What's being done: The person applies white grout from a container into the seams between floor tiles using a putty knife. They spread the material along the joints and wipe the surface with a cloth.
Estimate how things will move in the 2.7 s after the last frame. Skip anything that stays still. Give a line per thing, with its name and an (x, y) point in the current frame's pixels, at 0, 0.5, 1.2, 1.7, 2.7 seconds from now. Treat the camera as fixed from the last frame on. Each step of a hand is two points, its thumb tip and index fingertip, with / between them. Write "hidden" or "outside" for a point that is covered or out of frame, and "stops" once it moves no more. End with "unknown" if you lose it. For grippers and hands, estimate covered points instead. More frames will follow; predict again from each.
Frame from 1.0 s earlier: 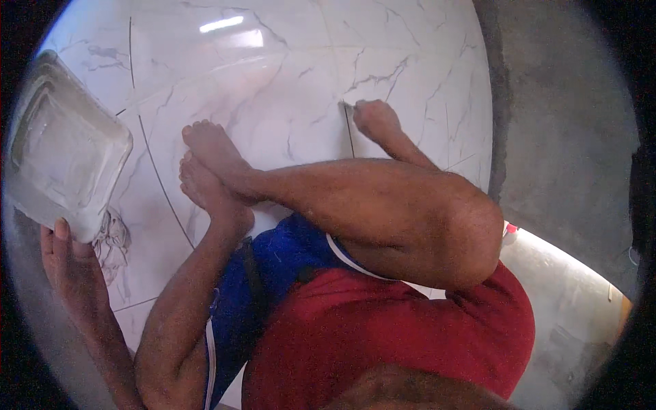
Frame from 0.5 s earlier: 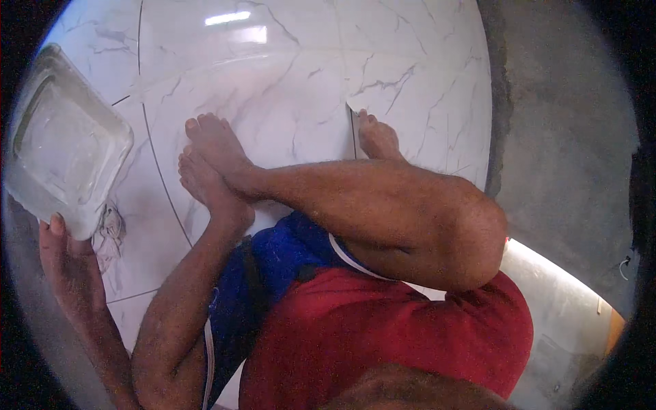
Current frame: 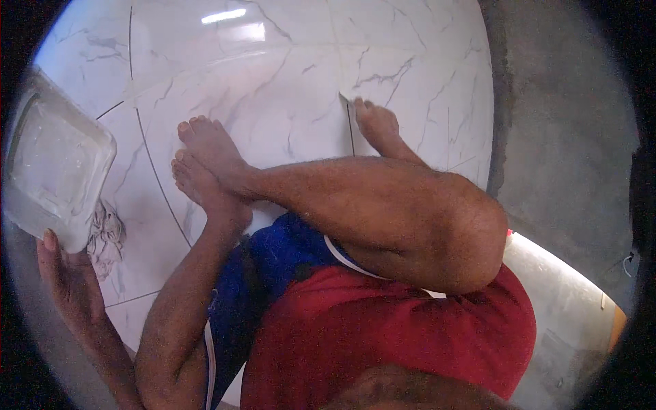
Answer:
small putty knife: (347, 98) (343, 74) (344, 66) (343, 54) (352, 58)
left hand: (170, 173)/(170, 151) (45, 235)/(51, 208) (184, 161)/(182, 140) (48, 231)/(54, 204) (33, 240)/(43, 212)
right hand: (353, 114)/(353, 106) (355, 84)/(357, 77) (356, 73)/(359, 71) (352, 62)/(355, 62) (359, 64)/(360, 62)

